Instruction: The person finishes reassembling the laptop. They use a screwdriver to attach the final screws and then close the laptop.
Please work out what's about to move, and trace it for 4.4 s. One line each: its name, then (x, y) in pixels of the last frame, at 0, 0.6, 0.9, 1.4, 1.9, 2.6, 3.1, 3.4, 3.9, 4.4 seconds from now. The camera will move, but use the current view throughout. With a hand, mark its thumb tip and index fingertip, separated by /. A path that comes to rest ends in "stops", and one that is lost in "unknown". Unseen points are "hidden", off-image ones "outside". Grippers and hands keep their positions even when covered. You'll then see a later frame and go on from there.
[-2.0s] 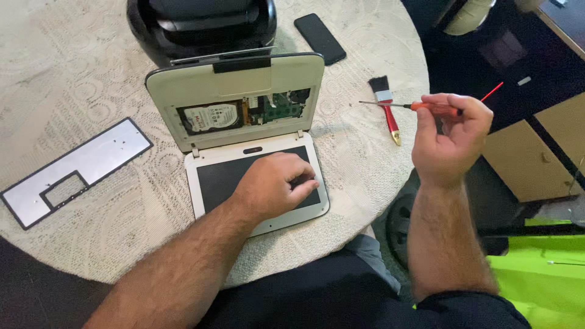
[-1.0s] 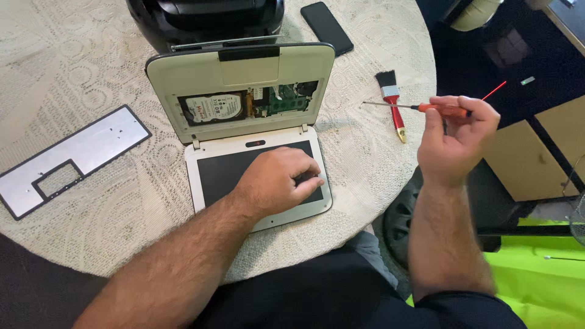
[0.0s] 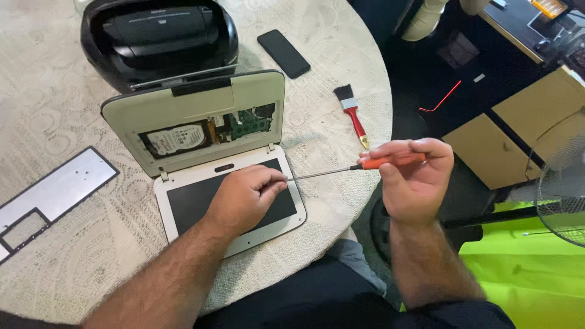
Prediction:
orange-handled screwdriver: (365, 165) (377, 167) (381, 166) (379, 169) (382, 170) (385, 171) (389, 173) (378, 181) (371, 182) (360, 145)
left hand: (283, 182)/(287, 178) (282, 181)/(284, 175) (275, 176)/(274, 168) (272, 175)/(273, 169) (273, 179)/(271, 169) (277, 184)/(273, 170) (287, 197)/(294, 189) (288, 198)/(293, 194) (288, 197)/(293, 194) (277, 204)/(262, 181)
right hand: (382, 166)/(417, 146) (395, 166)/(432, 149) (401, 168)/(436, 151) (400, 172)/(438, 157) (406, 173)/(441, 159) (406, 173)/(444, 156) (410, 176)/(448, 152) (398, 187)/(433, 160) (392, 187)/(426, 158) (380, 141)/(418, 122)

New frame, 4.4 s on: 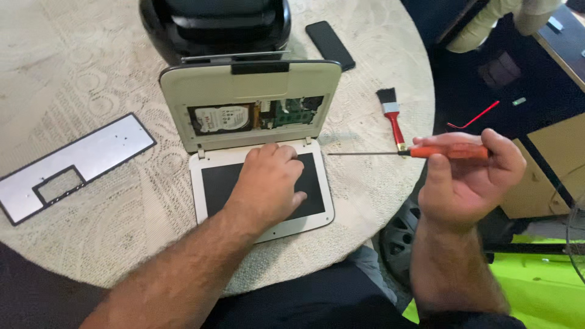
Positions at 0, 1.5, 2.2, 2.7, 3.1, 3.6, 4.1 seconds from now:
orange-handled screwdriver: (414, 153) (343, 124) (332, 111) (337, 107) (349, 110) (346, 107) (356, 95)
left hand: (305, 199)/(294, 174) (301, 205)/(301, 162) (293, 185)/(286, 164) (294, 187)/(289, 165) (298, 183)/(295, 159) stops
right hand: (437, 153)/(488, 138) (358, 121)/(380, 93) (345, 98)/(355, 68) (331, 104)/(351, 87) (345, 102)/(350, 107) (338, 103)/(342, 109) (342, 84)/(357, 91)

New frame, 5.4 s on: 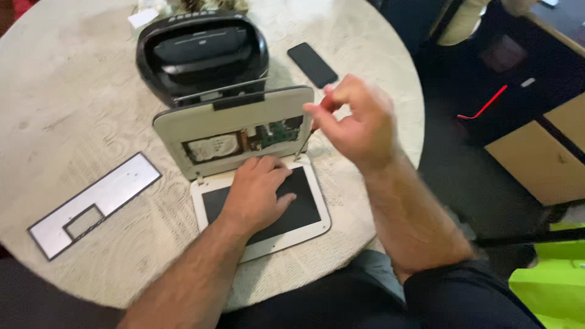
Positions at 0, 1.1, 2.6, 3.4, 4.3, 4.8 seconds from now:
orange-handled screwdriver: (324, 108) (312, 108) (308, 112) (315, 111) (313, 116) (316, 120)
right hand: (310, 101)/(323, 111) (303, 111)/(314, 107) (308, 106)/(316, 96) (311, 115)/(323, 94) (303, 117)/(321, 105) (306, 119)/(323, 108)

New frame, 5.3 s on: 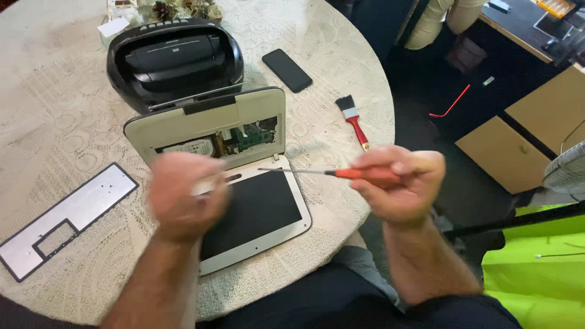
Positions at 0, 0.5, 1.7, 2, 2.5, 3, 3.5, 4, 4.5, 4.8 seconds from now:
orange-handled screwdriver: (340, 173) (375, 186) (369, 163) (372, 163) (361, 193) (356, 196) (357, 199) stops
small white laptop: (230, 168) (225, 171) (253, 155) stops
left hand: (228, 173)/(220, 164) (152, 151)/(156, 163) (155, 148)/(146, 136) (242, 182)/(242, 184) (266, 193)/(265, 179) (262, 186)/(264, 184) (255, 184)/(268, 182) (261, 185)/(273, 180) (265, 190)/(272, 175) (269, 197)/(271, 178)
right hand: (351, 183)/(393, 171) (391, 203)/(392, 200) (371, 165)/(378, 169) (383, 172)/(389, 169) (392, 204)/(395, 193) (385, 205)/(386, 197) (387, 211)/(391, 201) stops

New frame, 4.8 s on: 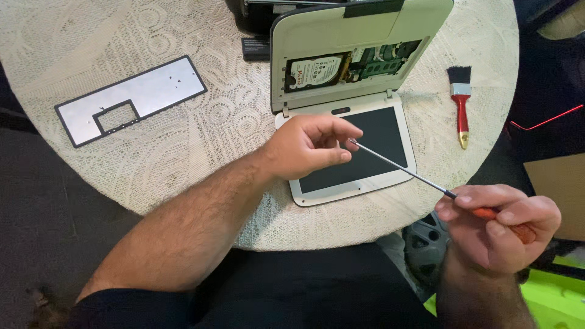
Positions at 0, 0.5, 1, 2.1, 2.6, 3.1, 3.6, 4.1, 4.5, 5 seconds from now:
orange-handled screwdriver: (456, 198) (452, 199) (454, 201) (465, 202) (458, 203) (428, 214) (371, 218) (363, 214) (352, 212) (316, 207)
left hand: (349, 156)/(359, 135) (350, 158)/(351, 152) (347, 152)/(355, 151) (353, 174)/(350, 178) (346, 179)/(345, 179) (325, 150)/(323, 148) (293, 159)/(296, 160) (290, 158)/(295, 162) (300, 187)/(314, 178) (307, 209)/(318, 207)
right hand: (495, 227)/(503, 218) (490, 230)/(498, 219) (491, 230)/(500, 220) (498, 228)/(569, 210) (489, 224)/(548, 206) (465, 234)/(532, 219) (398, 239)/(430, 217) (391, 232)/(416, 210) (377, 229)/(394, 206) (319, 227)/(332, 208)

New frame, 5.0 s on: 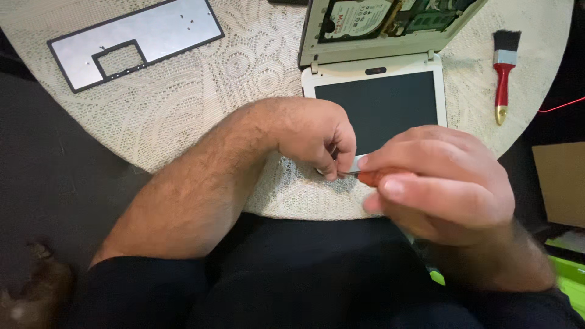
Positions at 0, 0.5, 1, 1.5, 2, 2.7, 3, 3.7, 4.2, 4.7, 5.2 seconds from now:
orange-handled screwdriver: (365, 176) (367, 182) (361, 162) (365, 174) (364, 166) (366, 158) (371, 172) (363, 170) (372, 166) (372, 169) hidden
left hand: (330, 179)/(342, 178) (329, 180)/(340, 177) (346, 188)/(343, 169) (353, 188)/(350, 180) (356, 191)/(352, 158) (373, 191)/(372, 156) (362, 194)/(368, 162) (357, 182)/(364, 183) (366, 163)/(367, 180) (353, 184)/(380, 170) (348, 192)/(371, 166)
right hand: (363, 200)/(389, 178) (391, 235)/(406, 194) (425, 155)/(404, 161) (405, 205)/(401, 174) (350, 194)/(404, 164) (363, 194)/(409, 146) (388, 202)/(404, 165) (400, 171)/(394, 162) (389, 185)/(400, 155) (360, 199)/(415, 174) (356, 190)/(398, 173)

